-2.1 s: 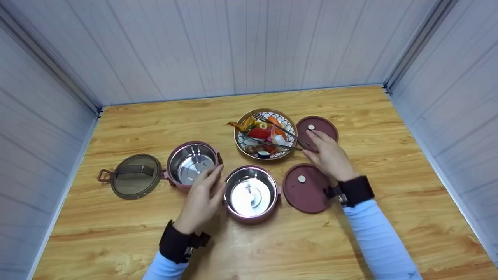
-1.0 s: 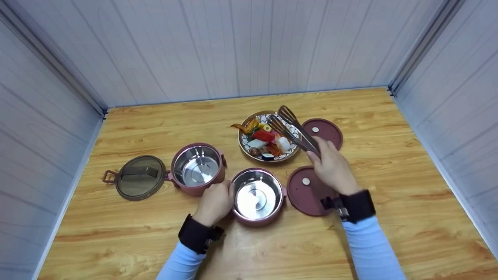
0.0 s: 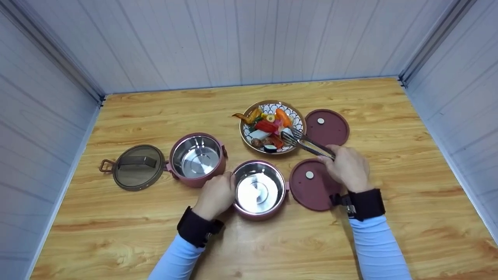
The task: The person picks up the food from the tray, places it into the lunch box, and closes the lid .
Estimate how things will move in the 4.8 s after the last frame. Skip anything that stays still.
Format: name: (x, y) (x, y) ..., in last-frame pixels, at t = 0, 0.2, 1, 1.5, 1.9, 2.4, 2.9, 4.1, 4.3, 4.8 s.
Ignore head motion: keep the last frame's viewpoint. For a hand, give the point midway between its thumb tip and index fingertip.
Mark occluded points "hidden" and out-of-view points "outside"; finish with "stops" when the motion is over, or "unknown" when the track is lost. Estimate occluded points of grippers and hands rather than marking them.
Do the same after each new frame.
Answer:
metal tongs: (311, 145) (311, 144) (314, 155) (289, 176) (283, 179) (283, 183) (284, 179) (315, 130) (312, 132) (307, 135)
white and pink toy squid: (286, 134) (286, 134) (281, 147) (259, 173) (256, 179) (253, 181) stops
right hand: (320, 151) (321, 149) (323, 160) (303, 178) (295, 177) (293, 180) (296, 177) (324, 139) (320, 141) (315, 145)

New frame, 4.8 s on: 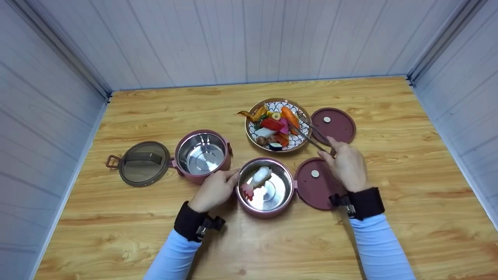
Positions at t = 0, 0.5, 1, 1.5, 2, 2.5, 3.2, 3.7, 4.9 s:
metal tongs: (313, 133) (315, 135) (317, 136) (326, 135) (319, 167) (299, 192) (297, 190) (297, 187) (305, 154)
orange toy carrot: (290, 119) (293, 120) (294, 120) (297, 120) (279, 159) (263, 196) (268, 203) stops
right hand: (321, 143) (326, 144) (325, 144) (335, 143) (333, 170) (311, 194) (309, 191) (312, 183) (316, 161)

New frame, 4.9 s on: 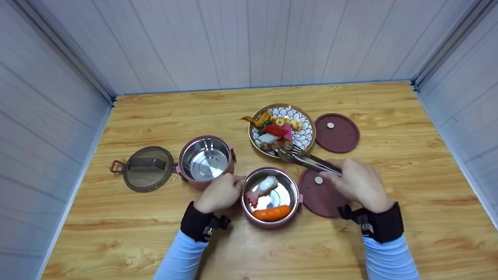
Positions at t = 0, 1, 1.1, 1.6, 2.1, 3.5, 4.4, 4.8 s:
metal tongs: (309, 161) (314, 141) (311, 142) (314, 142) (331, 149) (306, 163) (302, 144) (302, 143)
magenta-topped nigiri sushi: (287, 132) (287, 132) (287, 132) (292, 127) (289, 135) (264, 203) stops
right hand: (320, 169) (324, 149) (320, 150) (322, 149) (342, 156) (317, 164) (310, 150) (312, 151)

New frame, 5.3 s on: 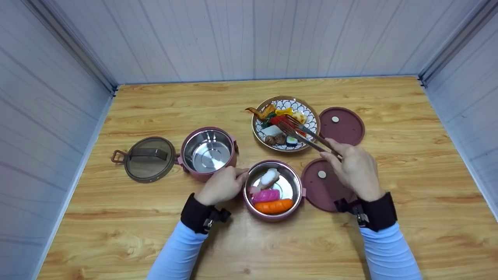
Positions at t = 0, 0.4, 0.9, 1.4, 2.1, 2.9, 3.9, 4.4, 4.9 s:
metal tongs: (310, 138) (318, 160) (315, 179) (304, 188) (305, 188) (314, 167) (308, 144) (314, 147) (322, 145)
red toy crab stick: (282, 122) (281, 149) (288, 178) (282, 184) stops
right hand: (322, 145) (334, 165) (335, 180) (317, 188) (323, 198) (326, 172) (318, 149) (326, 153) (332, 150)

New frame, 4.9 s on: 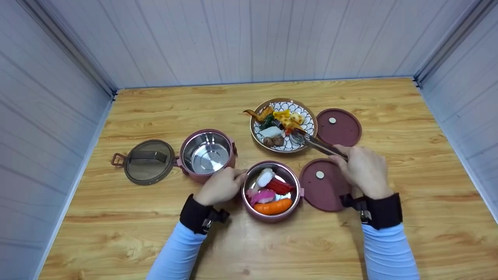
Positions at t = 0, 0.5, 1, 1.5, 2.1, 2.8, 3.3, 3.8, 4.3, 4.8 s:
metal tongs: (319, 145) (321, 152) (311, 178) (308, 182) (302, 180) (305, 179) (305, 179) (306, 171) (297, 137) (294, 140)
black and white maki roll: (296, 138) (291, 143) (282, 179) (281, 188) (282, 195) stops
right hand: (329, 150) (335, 156) (328, 178) (325, 177) (319, 176) (325, 176) (319, 173) (324, 167) (309, 136) (304, 138)

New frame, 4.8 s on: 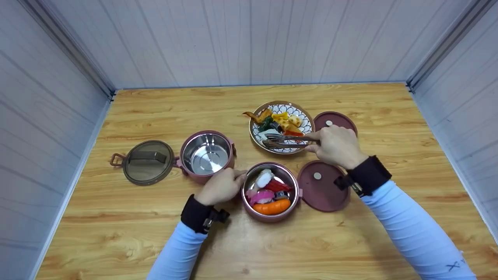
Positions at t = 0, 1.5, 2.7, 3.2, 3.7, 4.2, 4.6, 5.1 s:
metal tongs: (293, 142) (305, 181) (313, 144) (305, 147) (306, 148) (308, 145) (312, 153) (294, 180)
brown toy meatball: (269, 143) (280, 177) (280, 177) (280, 177) (280, 177) (280, 177) (280, 177) hidden
brown toy meatball: (278, 142) (278, 142) (278, 142) (278, 142) (282, 141) (286, 139) (284, 146) (263, 183)
right hand: (303, 140) (321, 181) (325, 150) (314, 152) (316, 152) (322, 151) (324, 157) (308, 179)

